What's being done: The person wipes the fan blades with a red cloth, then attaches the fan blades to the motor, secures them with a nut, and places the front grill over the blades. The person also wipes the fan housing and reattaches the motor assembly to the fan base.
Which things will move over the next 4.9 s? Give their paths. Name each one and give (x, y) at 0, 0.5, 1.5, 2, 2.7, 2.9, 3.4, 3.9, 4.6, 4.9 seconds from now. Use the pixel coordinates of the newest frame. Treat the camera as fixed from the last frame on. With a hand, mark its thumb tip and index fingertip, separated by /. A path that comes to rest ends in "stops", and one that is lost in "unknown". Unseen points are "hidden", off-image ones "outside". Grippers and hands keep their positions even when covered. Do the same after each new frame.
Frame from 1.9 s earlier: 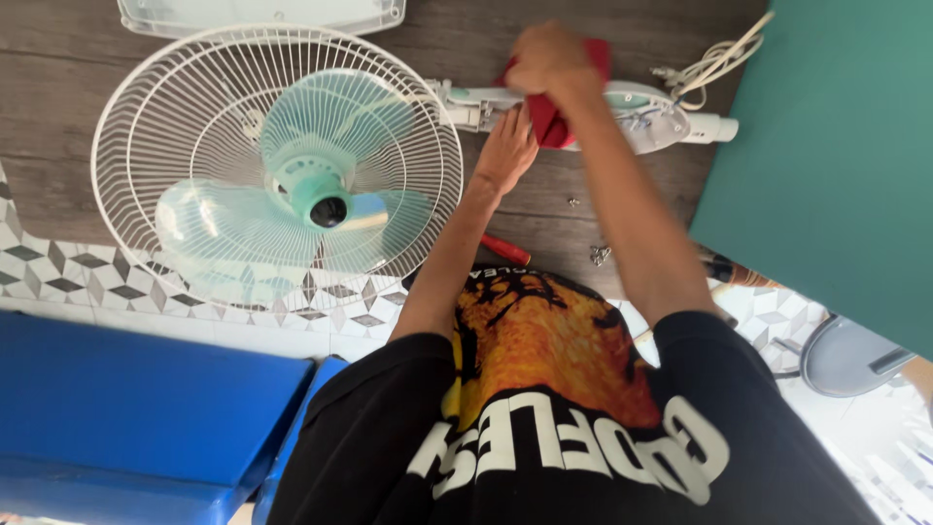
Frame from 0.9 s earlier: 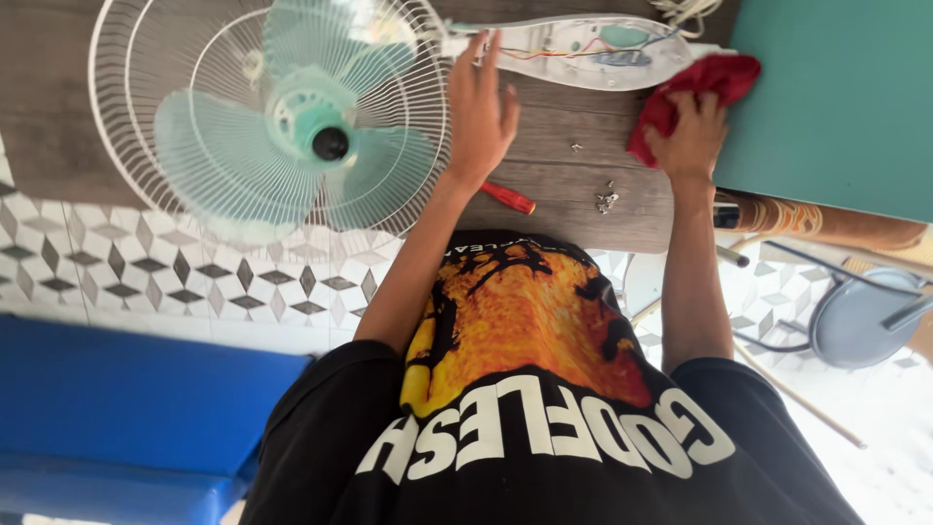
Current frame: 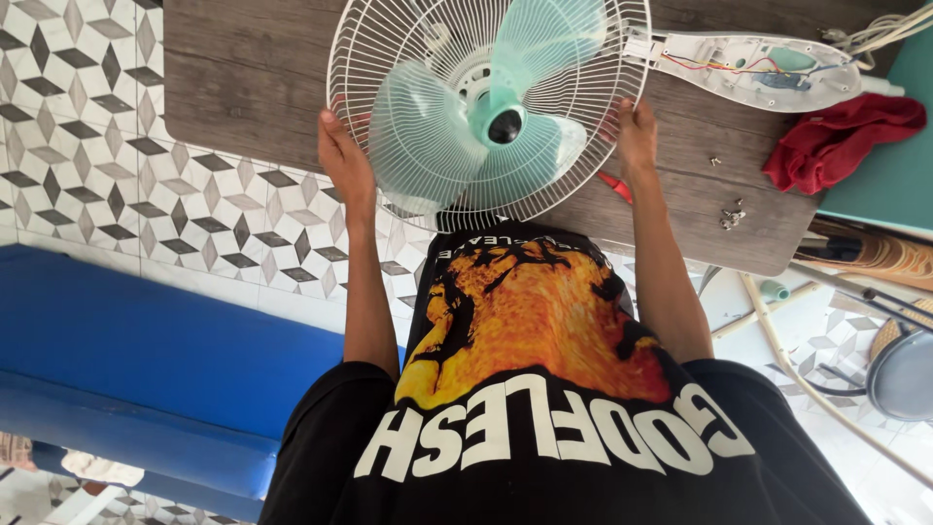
fan head with white grille, teal blades and motor: (487, 96) (467, 69) (477, 25) (496, 17) (505, 42) (511, 41) (467, 26) (477, 6) outside outside
left hand: (325, 113)/(348, 99) (306, 76)/(339, 68) (400, 63)/(343, 24) (543, 158)/(579, 92) (290, 139)/(301, 124) (314, 100)/(335, 86) (377, 100)/(381, 81) (350, 84)/(368, 74) (357, 119)/(365, 105) (356, 128)/(368, 114)
right hand: (626, 99)/(615, 100) (655, 75)/(643, 75) (648, 46)/(642, 53) (603, 87)/(626, 80) (664, 67)/(662, 55) (671, 91)/(672, 77) (664, 126)/(652, 110) (601, 47)/(588, 40) (512, 45)/(508, 37) (516, 40)/(514, 30)

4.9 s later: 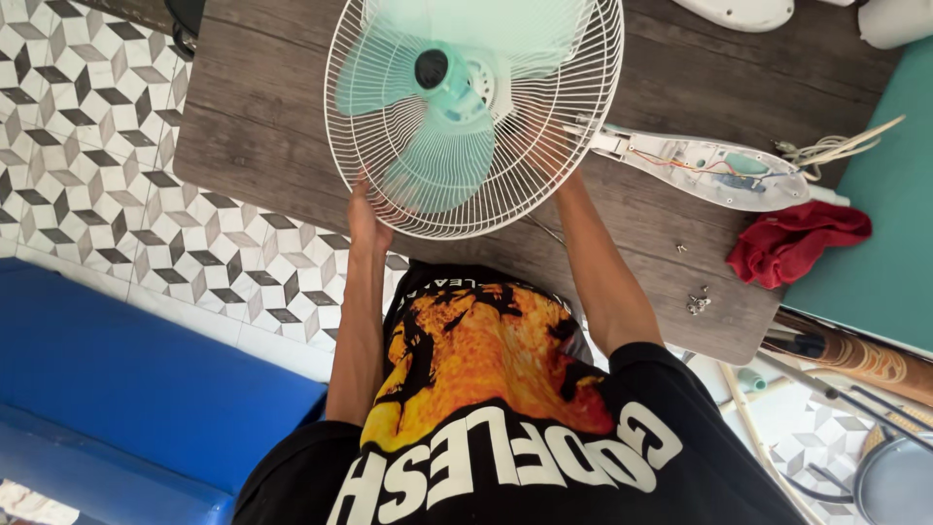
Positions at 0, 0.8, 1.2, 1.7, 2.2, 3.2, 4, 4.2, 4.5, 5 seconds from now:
fan head with white grille, teal blades and motor: (466, 85) (456, 99) (451, 104) (456, 105) (456, 117) (473, 136) (487, 137) (487, 123) (467, 135) (436, 128)
left hand: (362, 177)/(375, 164) (385, 208)/(389, 189) (387, 208)/(398, 195) (402, 240)/(413, 225) (524, 160)/(511, 151) (516, 174)/(503, 165) (519, 153)/(504, 140) (508, 154)/(493, 141) (485, 147)/(471, 135) (450, 133)/(479, 129)
right hand: (520, 114)/(519, 104) (494, 147)/(502, 137) (502, 149)/(513, 136) (532, 151)/(534, 138) (605, 182)/(619, 125) (533, 176)/(535, 143) (543, 180)/(554, 136) (545, 177)/(559, 119) (535, 170)/(554, 118) (525, 161)/(533, 96)

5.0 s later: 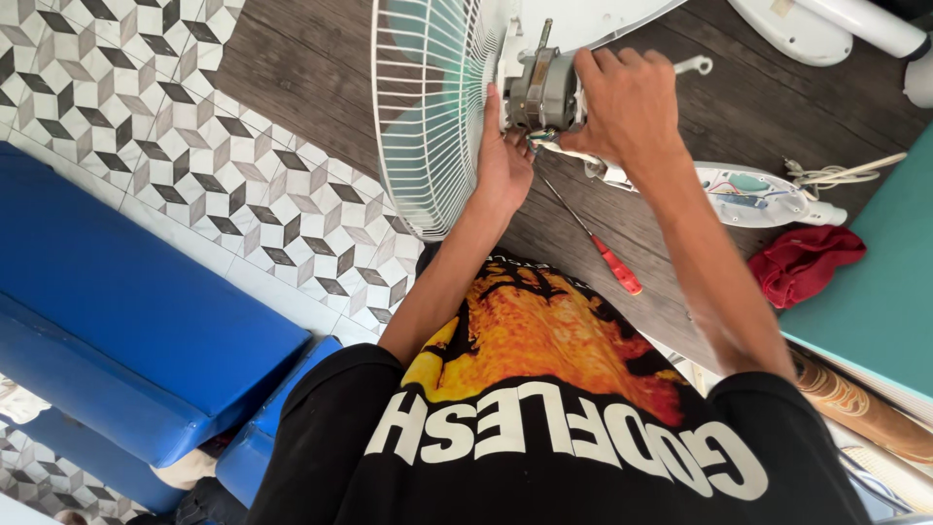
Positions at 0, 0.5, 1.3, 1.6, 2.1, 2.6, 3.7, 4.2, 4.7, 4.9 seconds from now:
fan head with white grille, teal blades and motor: (474, 88) (438, 90) (458, 95) (469, 94) (473, 76) (484, 74) (490, 69) (494, 82) (505, 84) (496, 75)
left hand: (487, 97)/(514, 101) (443, 106)/(509, 117) (437, 121)/(508, 140) (442, 116)/(508, 146) (449, 54)/(459, 44) (469, 61)/(478, 55) (463, 68)/(465, 36) (481, 56)/(504, 41) (482, 138)/(466, 79) (496, 142)/(469, 60)
right hand: (562, 142)/(588, 73) (530, 126)/(531, 57) (516, 90)/(513, 63) (513, 85)/(514, 63) (501, 117)/(494, 61) (507, 108)/(528, 65) (481, 100)/(549, 41) (492, 94)/(542, 64) (491, 86)/(561, 85) (483, 93)/(554, 84)

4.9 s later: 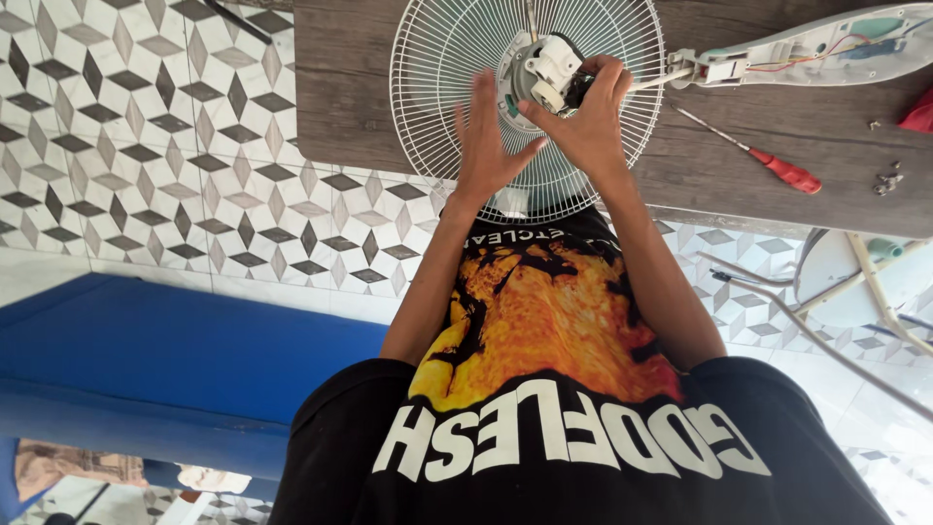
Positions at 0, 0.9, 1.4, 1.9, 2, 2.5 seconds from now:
fan head with white grille, teal blades and motor: (528, 85) (502, 95) (512, 97) (518, 97) (517, 95) (500, 93)
left hand: (547, 145)/(490, 77) (535, 120)/(473, 76) (552, 117)/(483, 88) (560, 118)/(496, 63) (558, 115)/(498, 64) (540, 115)/(479, 71)
right hand: (522, 109)/(591, 64) (596, 116)/(600, 99) (596, 104)/(599, 93) (590, 93)/(590, 73) (591, 91)/(592, 71) (543, 53)/(529, 37)

